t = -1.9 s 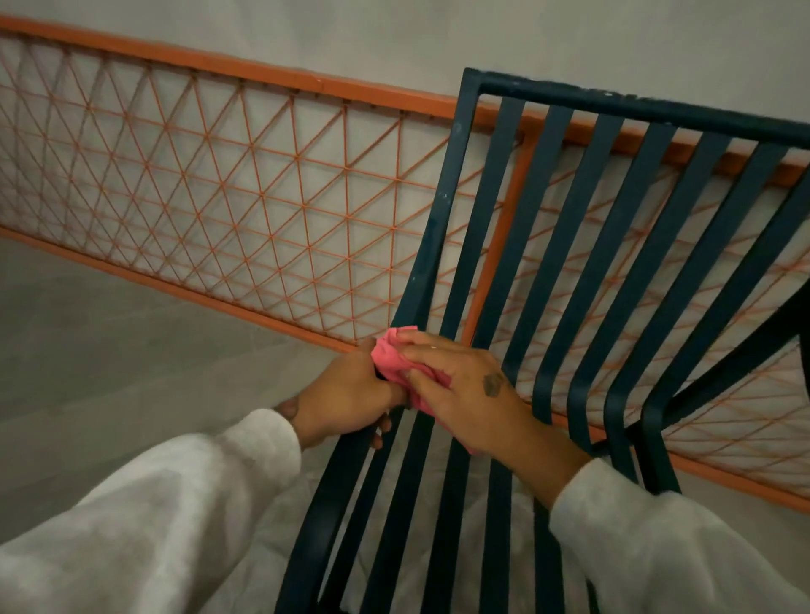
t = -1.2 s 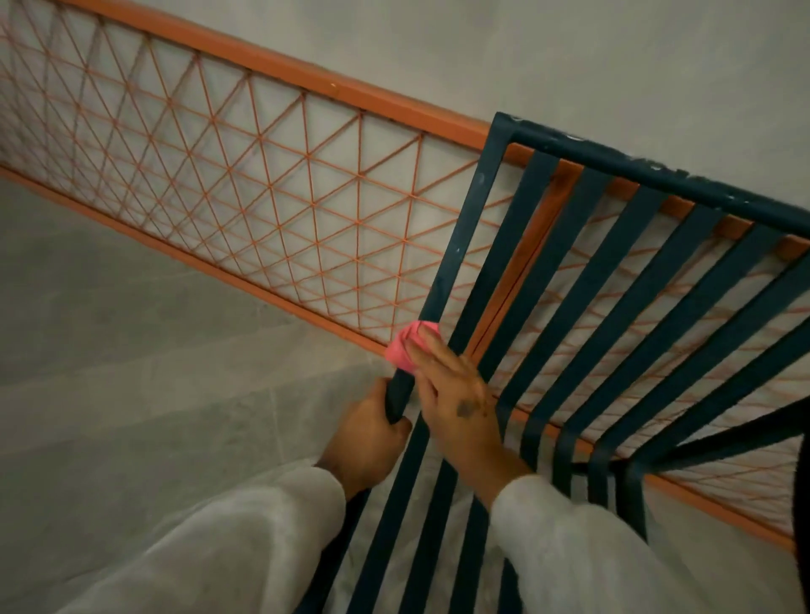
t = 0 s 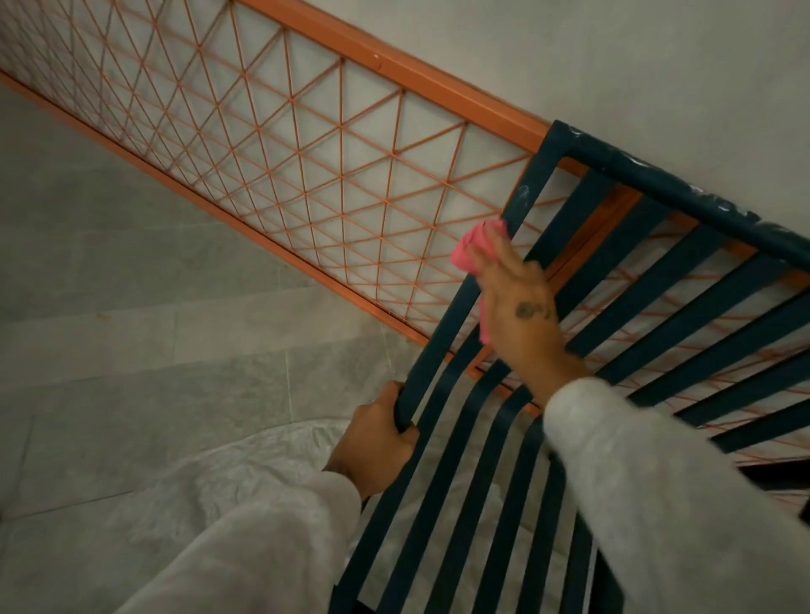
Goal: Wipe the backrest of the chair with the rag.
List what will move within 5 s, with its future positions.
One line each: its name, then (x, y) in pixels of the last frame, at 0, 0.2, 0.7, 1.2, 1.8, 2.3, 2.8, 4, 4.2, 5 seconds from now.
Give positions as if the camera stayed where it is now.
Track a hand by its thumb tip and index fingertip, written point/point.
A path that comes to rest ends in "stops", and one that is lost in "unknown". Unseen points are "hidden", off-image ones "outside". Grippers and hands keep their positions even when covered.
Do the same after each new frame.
pink rag: (480, 253) (432, 360) (441, 358) (482, 256) (502, 215) (571, 183) (652, 205) (672, 201) (755, 248) outside
left hand: (419, 418)/(421, 396) (415, 418)/(419, 399) (427, 414)/(428, 386) (433, 393)/(432, 380) (433, 392)/(433, 378) (459, 360)/(441, 312) (567, 168)/(557, 136) (573, 178)/(623, 105) (628, 198)/(670, 150) (609, 227)/(661, 162)
right hand: (496, 286)/(472, 240) (442, 383)/(426, 344) (453, 370)/(430, 348) (503, 296)/(465, 258) (523, 263)/(485, 228) (582, 156)/(574, 115) (665, 189)/(643, 142) (681, 221)/(679, 151) (757, 243)/(757, 195) outside

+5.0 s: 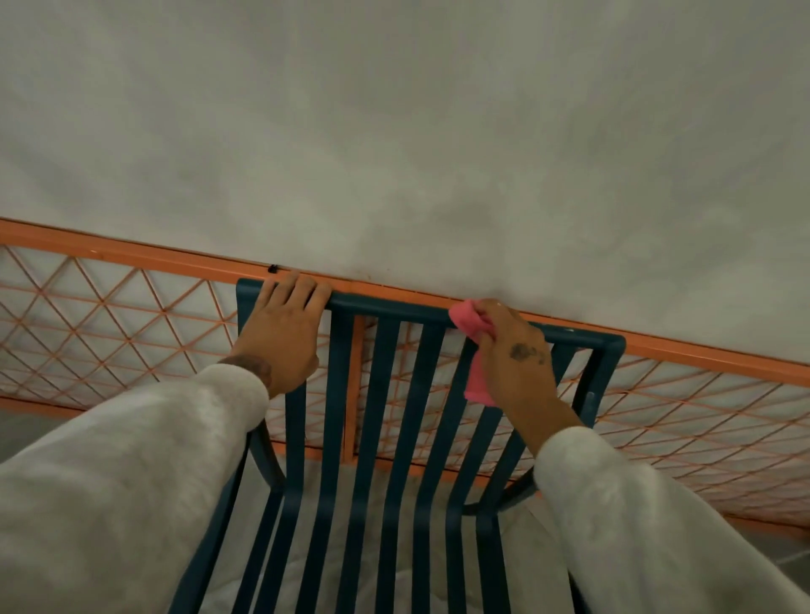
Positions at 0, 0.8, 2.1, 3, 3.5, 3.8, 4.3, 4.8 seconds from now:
pink rag: (476, 342) (429, 338) (642, 369) (552, 349) (646, 373) (612, 419) (625, 361) (602, 358)
left hand: (309, 343)/(328, 285) (313, 350)/(329, 280) (460, 374)/(459, 295) (463, 380)/(459, 296) (465, 381)/(459, 295) (486, 382)/(456, 295) (474, 386)/(456, 299) (467, 383)/(460, 296)
right hand: (478, 322)/(471, 306) (434, 330)/(423, 301) (627, 339)/(618, 321) (557, 345)/(541, 306) (640, 342)/(633, 328) (621, 390)/(602, 387) (594, 320)/(582, 334) (569, 311)/(570, 331)

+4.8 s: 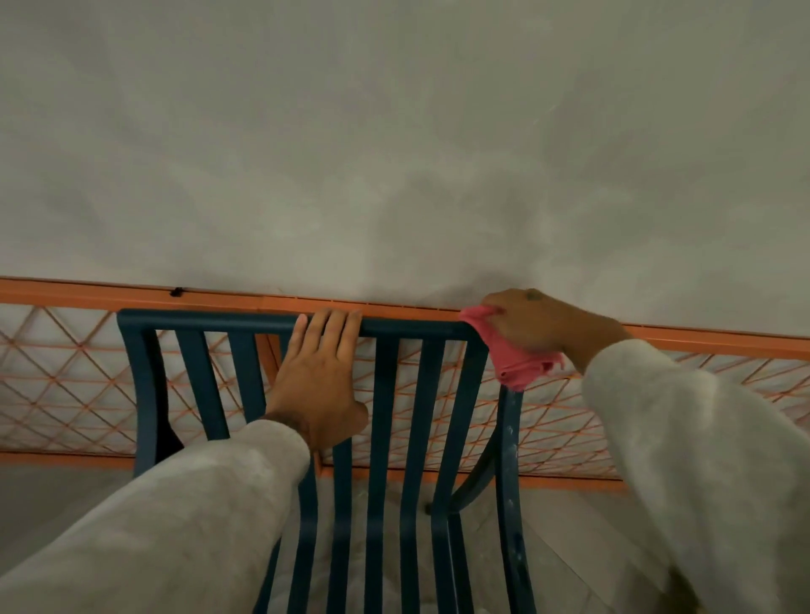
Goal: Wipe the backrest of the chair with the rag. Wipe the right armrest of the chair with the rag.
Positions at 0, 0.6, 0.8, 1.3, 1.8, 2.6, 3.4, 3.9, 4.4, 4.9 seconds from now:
pink rag: (509, 352) (513, 408) (520, 407) (503, 459) (500, 438) outside outside outside outside (507, 497)
left hand: (373, 393)/(357, 303) (368, 399)/(356, 305) (366, 399)/(356, 307) (367, 399)/(355, 309) (367, 394)/(353, 304) outside/(510, 547) outside outside outside outside
right hand: (471, 307)/(478, 327) (516, 378)/(532, 361) (518, 371)/(525, 362) (505, 426)/(510, 424) (511, 409)/(511, 408) outside outside outside outside (505, 458)/(524, 463)

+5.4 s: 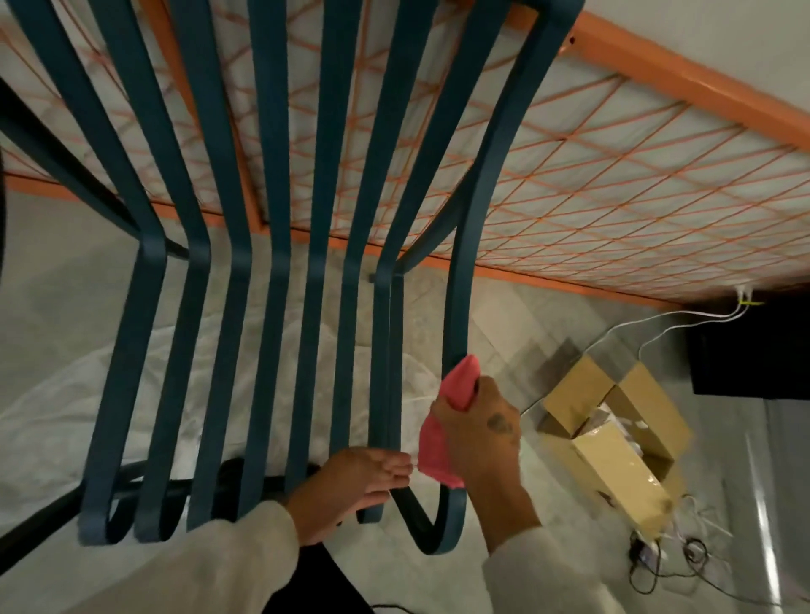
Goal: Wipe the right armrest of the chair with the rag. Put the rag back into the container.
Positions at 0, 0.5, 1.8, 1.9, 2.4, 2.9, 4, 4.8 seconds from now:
pink rag: (447, 424) (446, 331) (478, 568) (488, 576) outside hidden hidden (699, 489)
left hand: (391, 473)/(413, 466) (403, 454)/(420, 439) (408, 514)/(444, 494) (432, 505)/(457, 496) outside unknown
right hand: (446, 387)/(461, 383) (448, 293)/(465, 295) (470, 528)/(481, 510) (482, 532)/(496, 502) outside/(773, 501) unknown

